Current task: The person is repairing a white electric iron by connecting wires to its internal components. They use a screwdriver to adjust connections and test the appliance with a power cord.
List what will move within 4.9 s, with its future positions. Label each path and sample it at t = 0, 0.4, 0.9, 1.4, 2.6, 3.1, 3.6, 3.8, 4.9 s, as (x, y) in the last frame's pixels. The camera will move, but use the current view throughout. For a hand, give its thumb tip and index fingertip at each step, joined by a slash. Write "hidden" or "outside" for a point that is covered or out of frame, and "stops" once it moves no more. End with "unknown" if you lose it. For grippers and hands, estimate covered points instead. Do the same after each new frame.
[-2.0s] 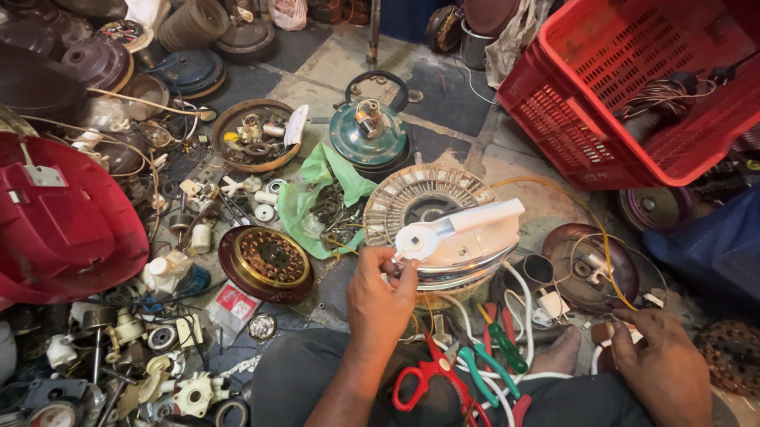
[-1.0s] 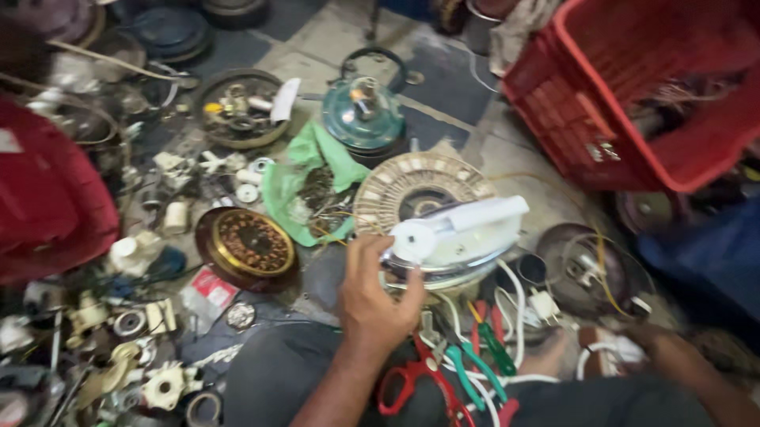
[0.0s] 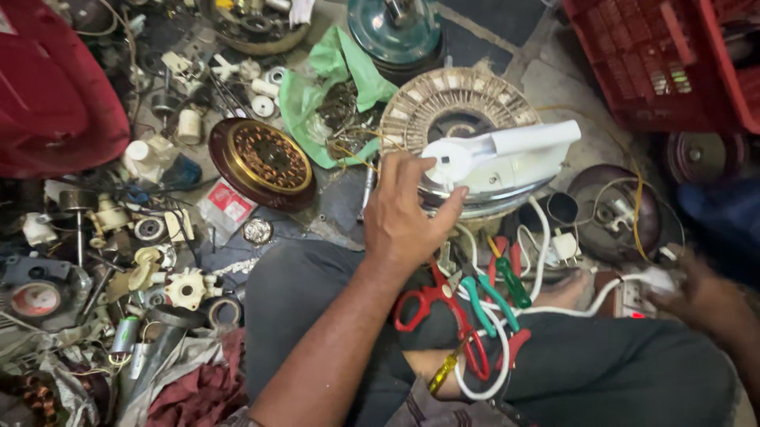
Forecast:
yellow-handled screwdriver: (446, 369) (443, 359) (457, 287) (478, 185) (488, 195) (481, 192) (495, 178) (492, 150) (447, 154)
white power plug with cord: (657, 280) (642, 261) stops
white iron dial knob with square hole: (445, 160) (446, 160) (448, 154) (448, 155) (444, 156) (446, 161) (439, 162) (398, 154) (406, 152)
left hand: (461, 192)/(431, 161) (454, 188)/(430, 153) (461, 194)/(436, 146) (458, 191)/(441, 144) (454, 177)/(435, 144) (453, 189)/(434, 150) (434, 175)/(427, 148) (406, 158)/(406, 143) (412, 156)/(409, 160)
right hand: (636, 290)/(662, 249) (442, 367)/(436, 357) (444, 308)/(435, 288) (486, 194)/(492, 193) (478, 207)/(481, 197) (472, 199)/(477, 188) (483, 202)/(484, 191) (469, 177)/(477, 148) (453, 174)/(452, 158)

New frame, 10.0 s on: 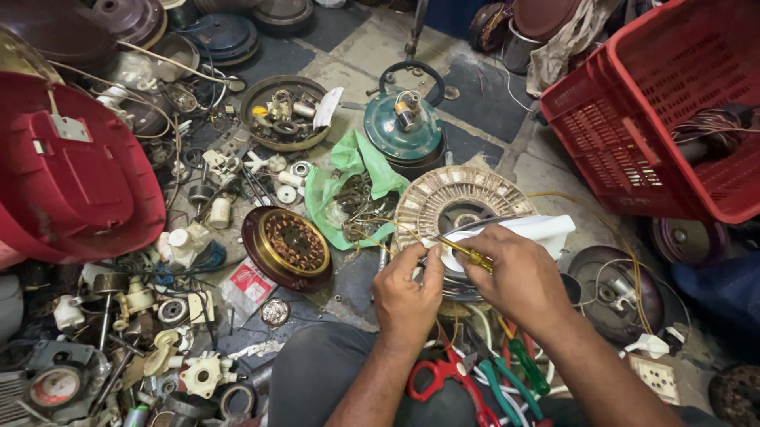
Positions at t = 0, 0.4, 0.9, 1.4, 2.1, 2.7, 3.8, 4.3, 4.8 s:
yellow-handled screwdriver: (465, 251) (501, 247) (487, 258) (483, 258) (480, 258) (476, 249) (725, 377) hidden hidden
white power plug with cord: (651, 345) (651, 345) (651, 345) (651, 345) (651, 345) (651, 345) (651, 345) (665, 346) (669, 381)
white iron dial knob with square hole: (430, 243) (459, 252) (462, 256) (460, 256) (454, 257) (448, 259) (456, 254) stops
round white plastic cap: hidden hidden hidden hidden hidden (428, 307) (378, 289) (368, 285) (371, 288)
left hand: (436, 249)/(430, 249) (448, 268)/(448, 250) (453, 274)/(458, 253) (451, 281)/(455, 257) (447, 259)/(447, 245) (446, 254)/(444, 249) (370, 240)/(365, 227) (359, 236)/(354, 225) (361, 236)/(357, 226)
right hand: (468, 264)/(462, 246) (480, 257)/(477, 239) (474, 266)/(475, 247) (469, 266)/(471, 249) (465, 263)/(470, 243) (464, 264)/(468, 246) (701, 380)/(703, 360) (645, 363)/(662, 329) (657, 396)/(669, 371)

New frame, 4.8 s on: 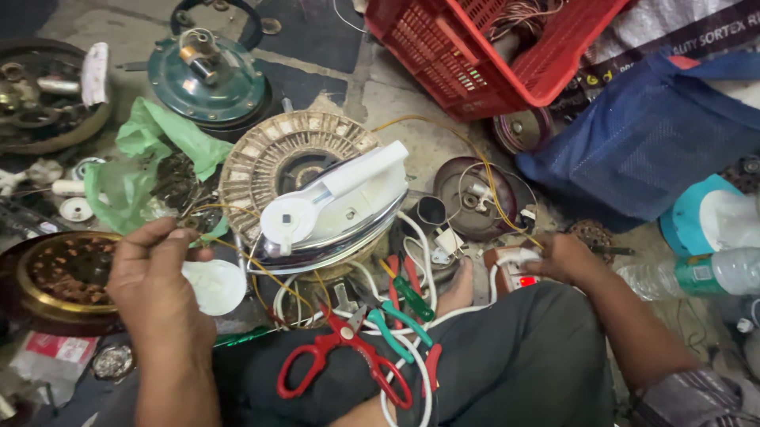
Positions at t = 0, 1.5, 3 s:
left hand: (179, 233)/(169, 222) (291, 241)/(268, 207) (297, 241)/(270, 203)
right hand: (522, 269)/(527, 245) (515, 266)/(506, 245) (520, 272)/(512, 242)

